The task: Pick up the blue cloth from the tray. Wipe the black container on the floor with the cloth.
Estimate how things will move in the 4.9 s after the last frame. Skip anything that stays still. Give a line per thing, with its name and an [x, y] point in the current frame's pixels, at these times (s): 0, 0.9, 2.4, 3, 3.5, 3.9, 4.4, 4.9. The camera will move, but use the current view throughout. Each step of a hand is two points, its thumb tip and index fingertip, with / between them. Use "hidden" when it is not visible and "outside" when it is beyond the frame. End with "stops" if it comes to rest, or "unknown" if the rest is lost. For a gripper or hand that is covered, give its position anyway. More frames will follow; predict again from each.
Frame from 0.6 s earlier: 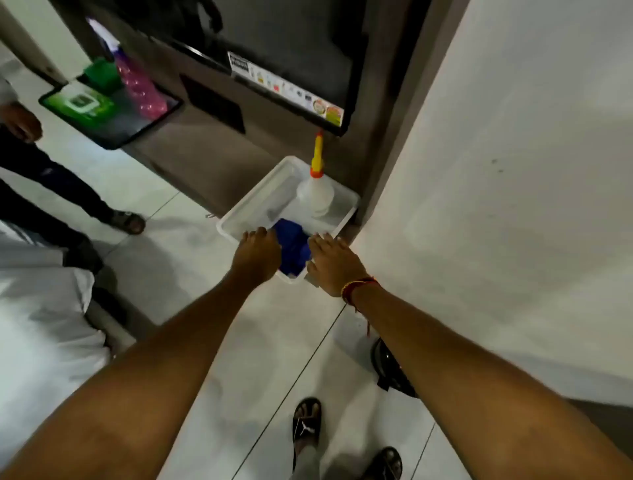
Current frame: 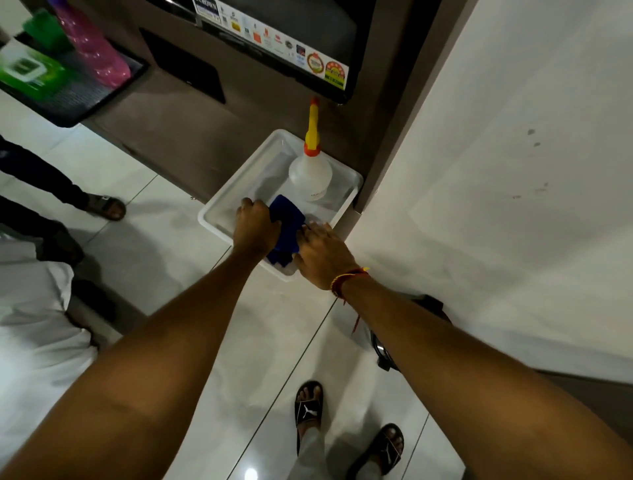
folded blue cloth: [286, 230] [508, 310] [453, 333] [455, 335] [441, 330] [424, 351] [411, 355] [435, 349]
left hand: [276, 221]/[264, 211] [503, 293]/[502, 289] [409, 369]/[401, 321] [406, 370]/[401, 320] [406, 369]/[401, 319] [407, 367]/[400, 319] [408, 366]/[400, 319] [403, 370]/[401, 319]
right hand: [295, 254]/[299, 233] [518, 297]/[513, 294] [442, 332]/[457, 323] [443, 330]/[460, 328] [429, 326]/[446, 319] [414, 357]/[422, 340] [401, 367]/[401, 348] [421, 349]/[433, 336]

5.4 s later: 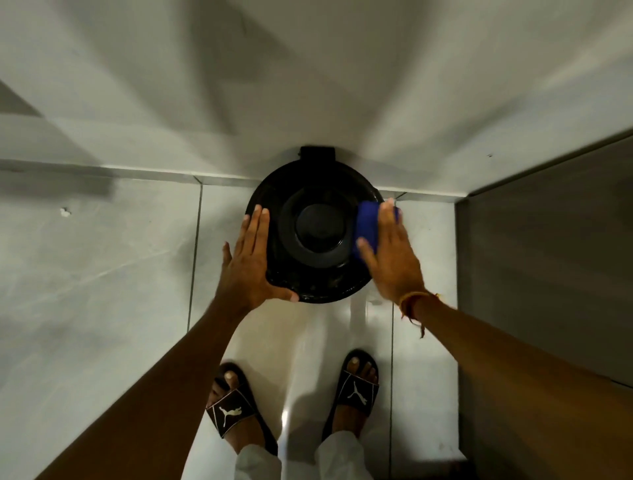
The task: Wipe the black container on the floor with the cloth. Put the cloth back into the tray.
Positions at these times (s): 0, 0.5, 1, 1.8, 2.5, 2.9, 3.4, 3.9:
folded blue cloth: [376, 228] [381, 204] [394, 244] [339, 260] [302, 257] [350, 304] [375, 298] hidden
left hand: [302, 302]/[264, 214] [302, 304]/[270, 213] [301, 304]/[267, 209] [310, 293]/[263, 229] [293, 216]/[303, 176] [291, 222]/[302, 178] [294, 206]/[288, 219] unknown
right hand: [361, 237]/[384, 205] [356, 214]/[382, 185] [381, 257]/[401, 226] [325, 285]/[320, 245] [296, 290]/[275, 258] [355, 322]/[326, 306] [386, 292]/[379, 273] unknown

